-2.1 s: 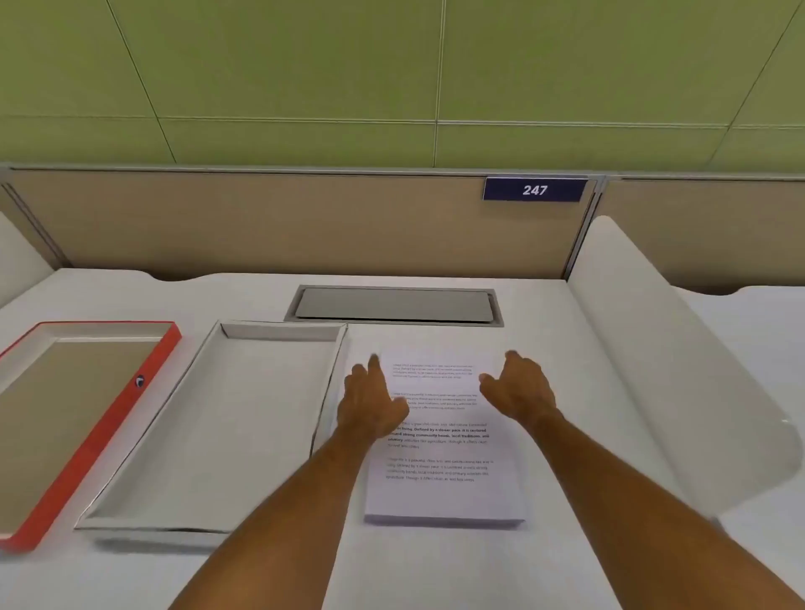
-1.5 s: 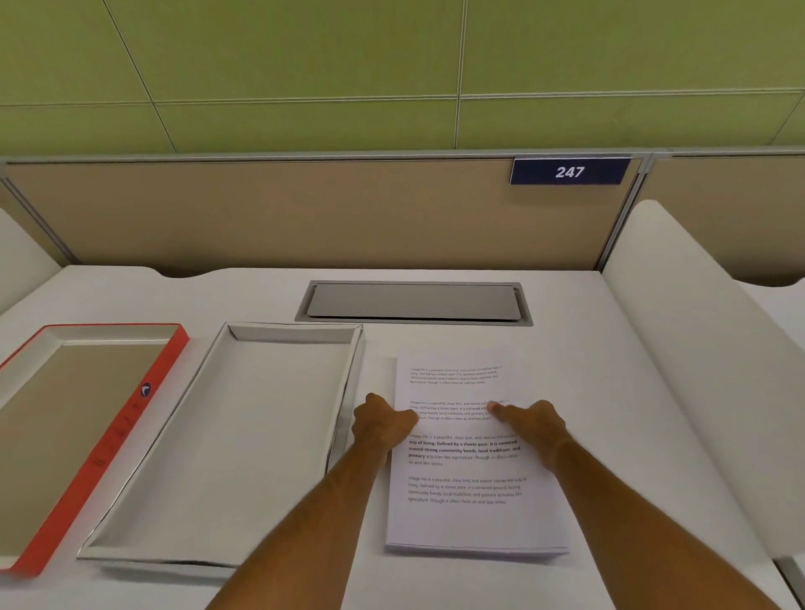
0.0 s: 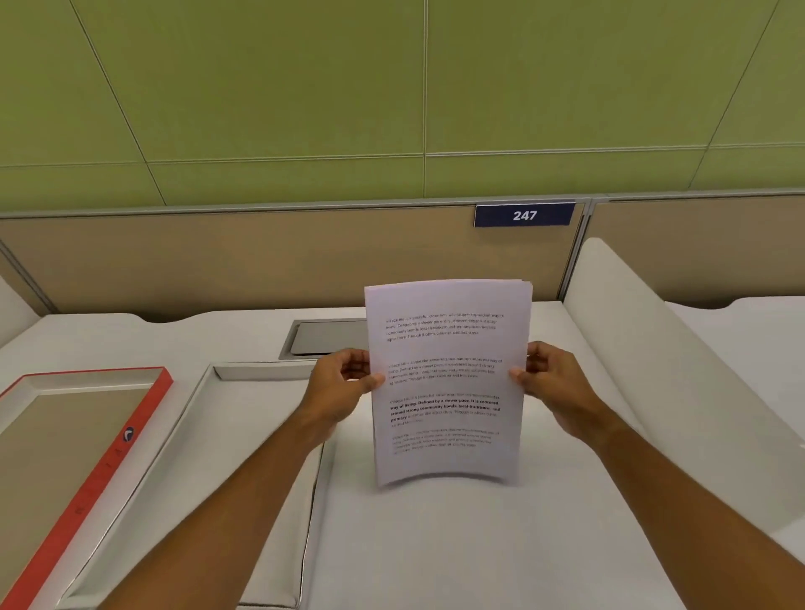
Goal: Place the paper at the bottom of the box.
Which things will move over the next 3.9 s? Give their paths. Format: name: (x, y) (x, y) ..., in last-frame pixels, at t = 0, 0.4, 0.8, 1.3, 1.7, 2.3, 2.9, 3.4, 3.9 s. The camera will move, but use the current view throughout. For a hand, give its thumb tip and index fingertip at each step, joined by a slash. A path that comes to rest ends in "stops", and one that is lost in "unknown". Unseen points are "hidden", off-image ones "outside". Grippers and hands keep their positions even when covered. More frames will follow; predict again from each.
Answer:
stack of printed paper: (448, 381) (448, 388) (449, 392) (446, 390) (446, 388) (432, 385) (301, 416) (229, 458) (231, 462)
left hand: (382, 376)/(375, 366) (378, 381)/(370, 367) (380, 385)/(371, 369) (376, 391)/(369, 375) (379, 394)/(369, 383) (355, 389)/(351, 376) (231, 397)/(233, 396) (182, 435)/(180, 433) (196, 435)/(179, 432)
right hand: (510, 371)/(508, 361) (506, 378)/(504, 356) (506, 378)/(504, 355) (506, 387)/(504, 367) (506, 398)/(506, 382) (499, 376)/(497, 368) (372, 382)/(379, 391) (298, 431)/(307, 429) (295, 435)/(308, 433)

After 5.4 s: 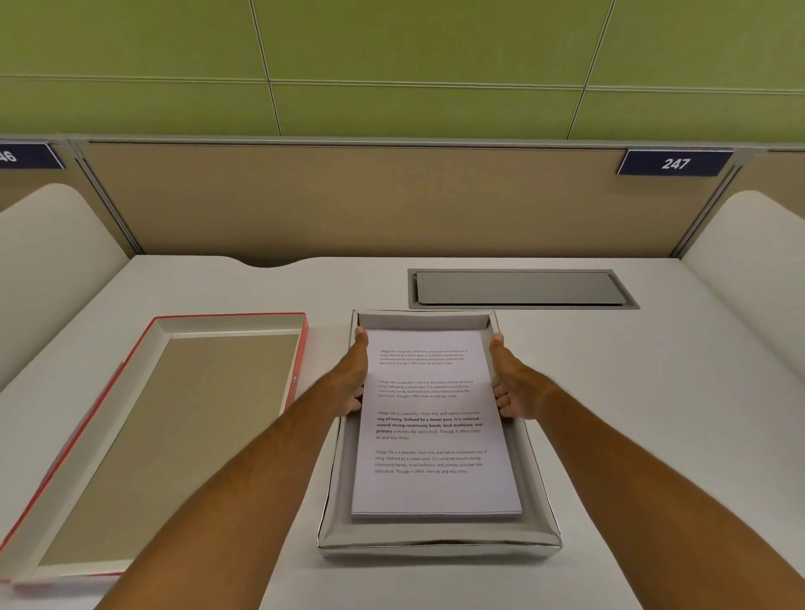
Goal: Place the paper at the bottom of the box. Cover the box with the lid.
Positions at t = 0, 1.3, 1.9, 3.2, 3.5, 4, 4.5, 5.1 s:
left hand: (368, 332)/(378, 368) (390, 503)/(380, 411) (395, 374)/(381, 393) (352, 331)/(366, 382) (357, 331)/(376, 378) (399, 358)/(365, 329) (369, 416)/(323, 345) (306, 472)/(265, 399)
right hand: (490, 335)/(478, 377) (476, 510)/(471, 416) (463, 380)/(470, 406) (440, 289)/(444, 336) (443, 289)/(447, 328) (424, 348)/(444, 323) (384, 422)/(422, 346) (333, 484)/(384, 378)

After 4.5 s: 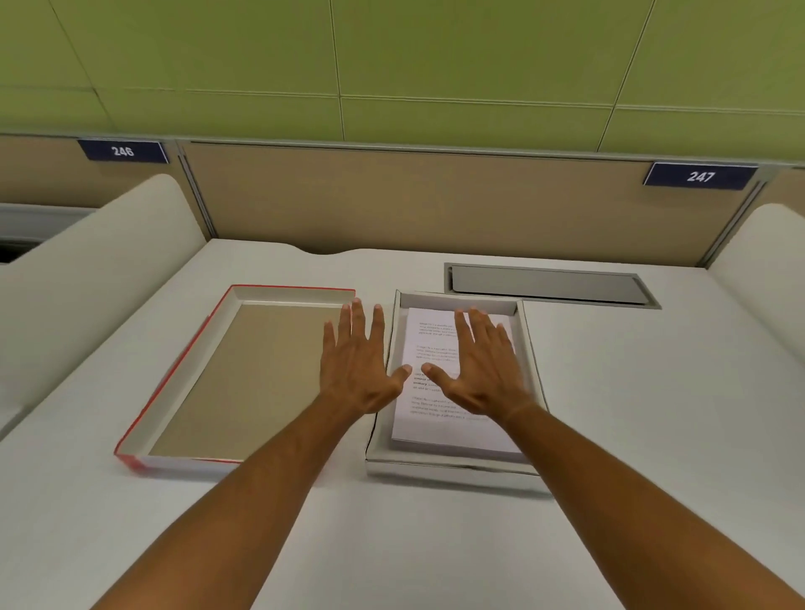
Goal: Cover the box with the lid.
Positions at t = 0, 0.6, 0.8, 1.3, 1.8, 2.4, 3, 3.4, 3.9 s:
red-orange box lid: (258, 370) (258, 370) (258, 370) (251, 372) (299, 297) (372, 310) (461, 358) (461, 371) (464, 379)
left hand: (413, 362)/(378, 302) (357, 404)/(328, 343) (329, 400)/(323, 365) (313, 367)/(317, 366) (234, 206)/(240, 209) (261, 280)/(277, 273) (381, 337)/(375, 347) (382, 356)/(374, 367) (385, 363)/(377, 368)
right hand: (426, 365)/(458, 311) (388, 395)/(427, 331) (371, 385)/(417, 328) (381, 365)/(421, 321) (369, 322)/(367, 332) (459, 320)/(447, 325) (548, 344)/(542, 354) (541, 355)/(537, 365) (540, 366)/(542, 375)

